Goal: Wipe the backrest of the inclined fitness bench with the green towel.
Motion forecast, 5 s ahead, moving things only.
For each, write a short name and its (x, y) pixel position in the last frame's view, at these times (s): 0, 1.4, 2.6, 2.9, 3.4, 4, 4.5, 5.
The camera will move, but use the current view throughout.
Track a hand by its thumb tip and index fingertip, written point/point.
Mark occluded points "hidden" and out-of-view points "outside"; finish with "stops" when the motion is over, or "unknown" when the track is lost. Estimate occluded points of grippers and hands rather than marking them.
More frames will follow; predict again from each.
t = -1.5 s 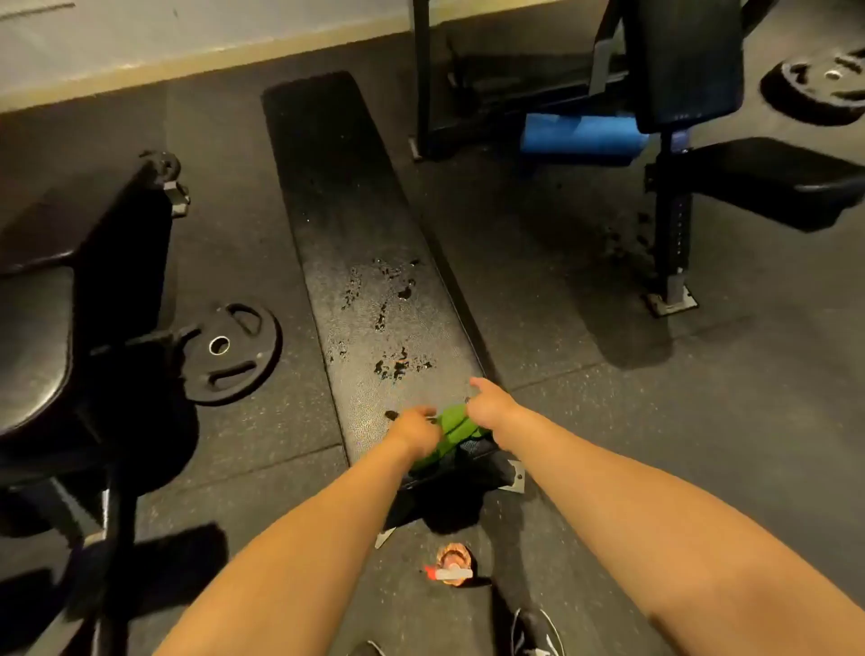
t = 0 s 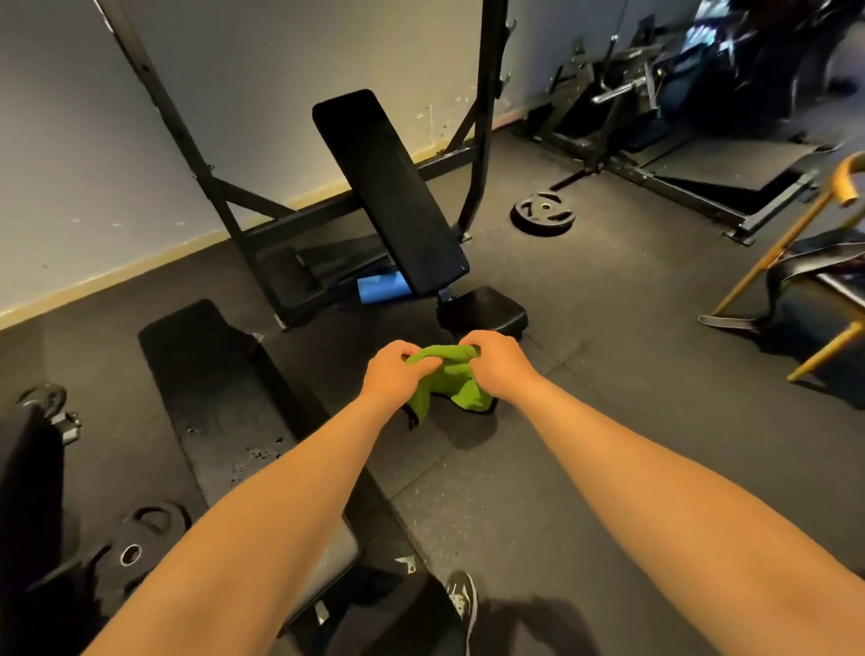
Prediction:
green and black towel: (449, 377) (368, 106) (336, 95) (330, 99) (343, 92) stops
left hand: (438, 357)/(425, 357) (359, 93)/(367, 101) (331, 104)/(328, 94) (333, 117)/(327, 105) (336, 115)/(326, 98) stops
right hand: (478, 362)/(455, 349) (369, 90)/(362, 94) (342, 97)/(338, 86) (336, 108)/(328, 96) (343, 103)/(340, 89) stops

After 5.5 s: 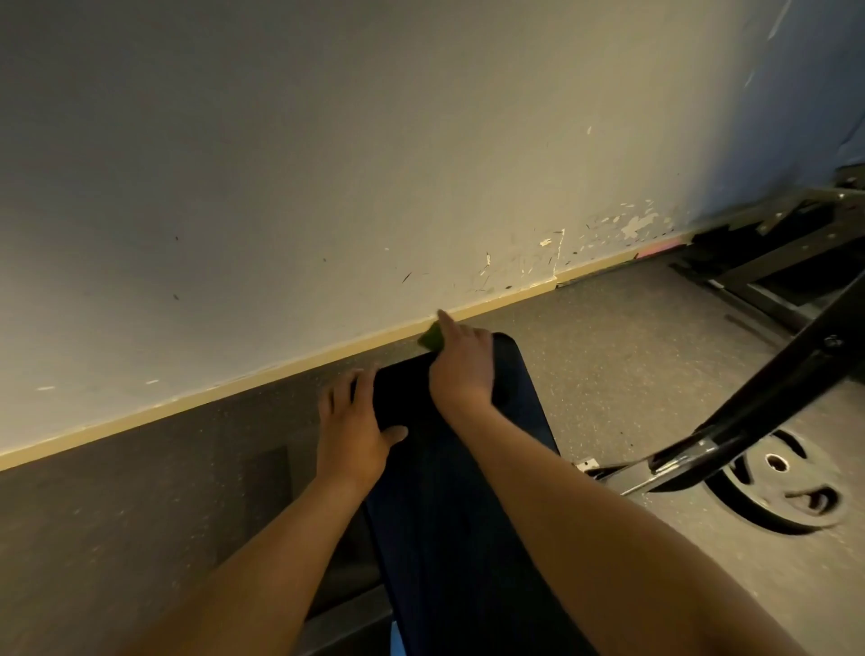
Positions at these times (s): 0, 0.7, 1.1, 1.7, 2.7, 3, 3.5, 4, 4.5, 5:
green and black towel: (432, 337) (397, 355) (483, 334) (506, 334) (376, 359) (395, 354) (383, 356) (469, 351) (483, 354) (361, 397)
left hand: (402, 424)/(371, 363) (400, 422)/(367, 366) (397, 421)/(371, 363) (399, 421)/(371, 363) (403, 424)/(343, 367) (401, 427)/(337, 373) (391, 431)/(343, 376) (392, 429)/(336, 380) (389, 440)/(339, 385) (374, 456)/(342, 403)
right hand: (448, 354)/(444, 305) (399, 382)/(381, 353) (481, 358)/(467, 332) (520, 360)/(516, 326) (388, 367)/(365, 341) (417, 363)/(393, 341) (381, 394)/(362, 365) (466, 400)/(464, 352) (491, 397)/(486, 348) (396, 424)/(362, 394)

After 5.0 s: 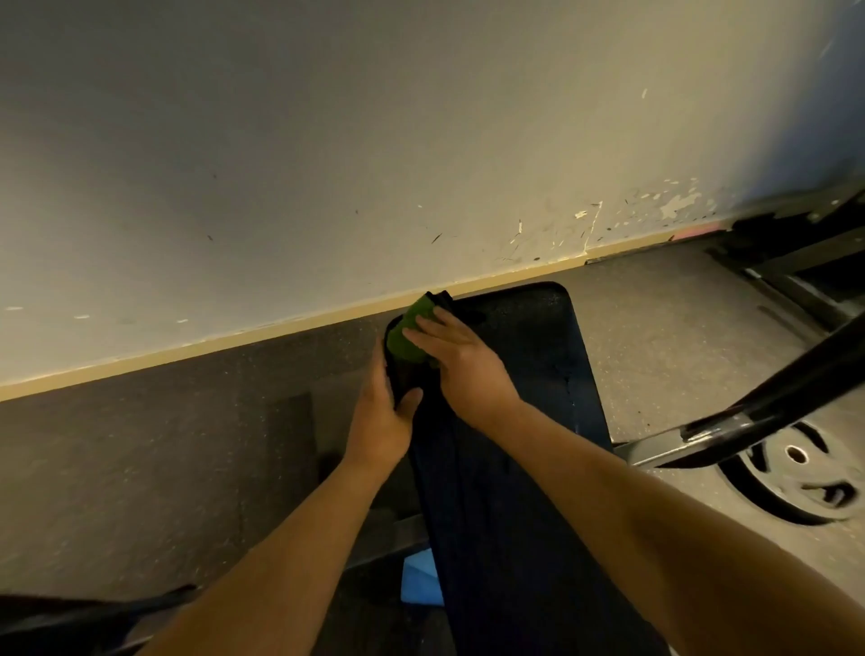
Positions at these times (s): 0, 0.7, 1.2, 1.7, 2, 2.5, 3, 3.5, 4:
green and black towel: (414, 330) (389, 355) (363, 340) (384, 377) (381, 348) (390, 430) (389, 353) (390, 352) (395, 453)
left hand: (423, 388)/(396, 333) (389, 385)/(379, 349) (345, 356)/(349, 335) (395, 392)/(395, 404) (387, 360)/(367, 336) (398, 439)/(404, 427) (390, 375)/(390, 362) (390, 373)/(398, 363) (394, 464)/(407, 467)
right hand: (445, 360)/(415, 327) (409, 404)/(377, 368) (432, 373)/(444, 327) (429, 375)/(442, 331) (432, 379)/(440, 337) (440, 396)/(444, 351) (441, 400)/(447, 358) stops

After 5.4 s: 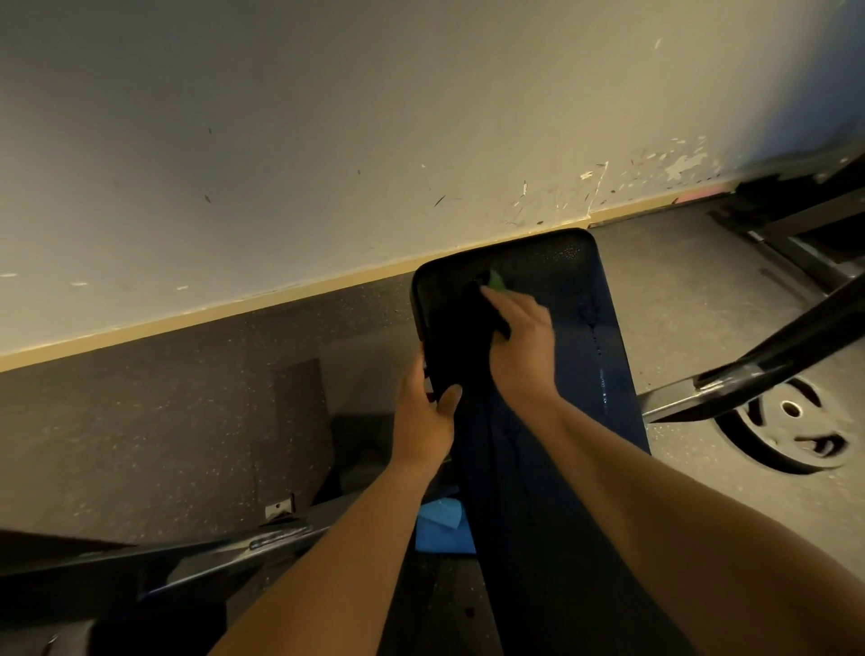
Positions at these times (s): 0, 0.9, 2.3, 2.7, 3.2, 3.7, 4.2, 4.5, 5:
green and black towel: (487, 298) (510, 306) (481, 279) (564, 251) (607, 276) (609, 298) (563, 322) (551, 319) (623, 324)
left hand: (465, 385)/(444, 340) (503, 375)/(481, 316) (466, 344)/(433, 281) (468, 340)/(440, 283) (458, 355)/(476, 286) (476, 354)/(481, 296) (481, 357)/(485, 302) (483, 357)/(483, 306) (481, 371)/(481, 324)
right hand: (508, 330)/(492, 285) (523, 338)/(508, 290) (491, 316)/(480, 265) (553, 290)/(568, 235) (599, 301)/(618, 260) (606, 320)/(623, 280) (563, 345)/(578, 292) (539, 346)/(558, 299) (603, 357)/(628, 310)

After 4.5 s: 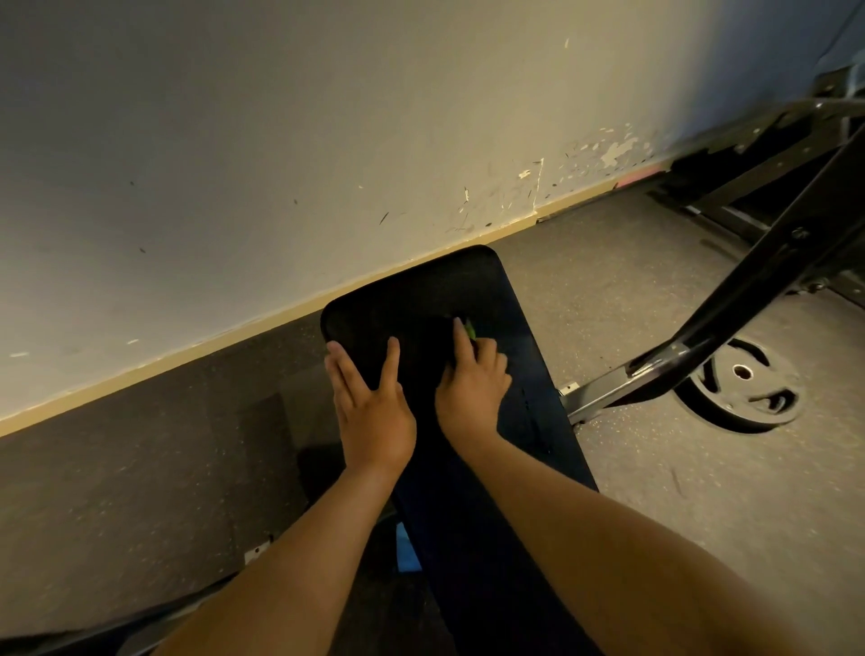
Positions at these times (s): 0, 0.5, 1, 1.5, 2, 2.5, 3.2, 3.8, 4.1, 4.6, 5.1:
green and black towel: (461, 338) (533, 331) (524, 325) (492, 342) (391, 378) (372, 381) (354, 433) (346, 395) (361, 452) (352, 396) (375, 468)
left hand: (399, 385)/(391, 336) (400, 399)/(392, 353) (400, 400)/(393, 355) (392, 414)/(351, 366) (381, 423)/(346, 387) (366, 435)/(354, 410) (333, 446)/(330, 422) (348, 391)/(325, 366) (374, 452)/(359, 426) (361, 403)/(337, 377) (384, 476)/(371, 451)
right hand: (453, 365)/(464, 318) (519, 365)/(536, 317) (523, 352)/(536, 307) (492, 363)/(503, 315) (402, 406)/(390, 355) (386, 415)/(371, 363) (382, 457)/(358, 414) (399, 437)/(392, 381) (399, 436)/(396, 386) (408, 442)/(398, 391) (399, 434)/(396, 388)

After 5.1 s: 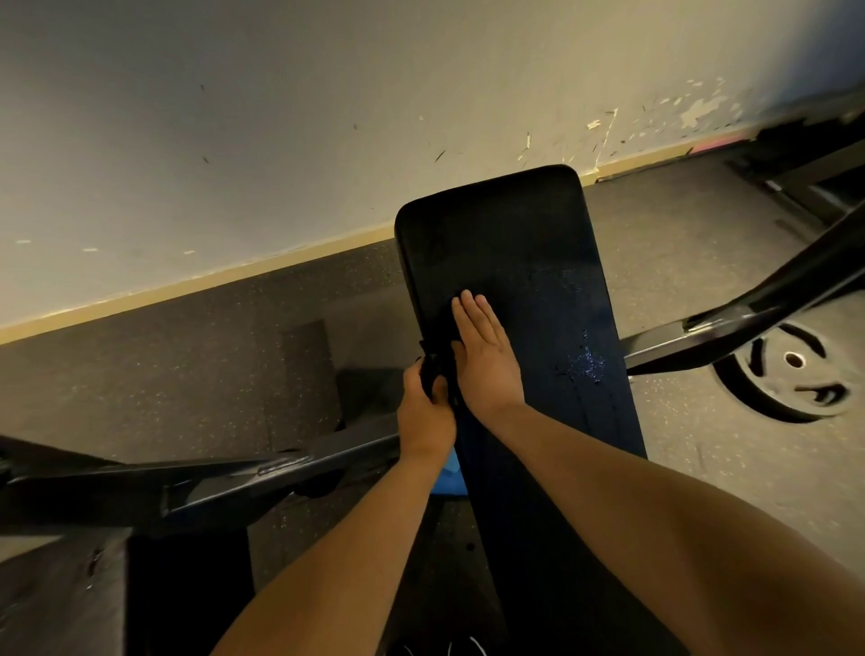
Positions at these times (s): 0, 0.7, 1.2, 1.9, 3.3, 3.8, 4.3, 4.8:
green and black towel: (432, 368) (445, 299) (467, 304) (561, 266) (569, 312) (608, 296) (607, 273) (582, 311)
left hand: (441, 375)/(430, 353) (411, 320)/(408, 296) (451, 352)/(434, 288) (495, 335)/(476, 277) (496, 338)/(487, 289) (495, 342)/(485, 295) (486, 352)/(468, 302) (491, 352)/(475, 300)
right hand: (459, 340)/(462, 296) (464, 334)/(444, 298) (487, 339)/(464, 285) (571, 302)/(568, 243) (557, 351)/(580, 297) (603, 335)/(620, 285) (607, 310)/(614, 264) (579, 329)/(592, 312)

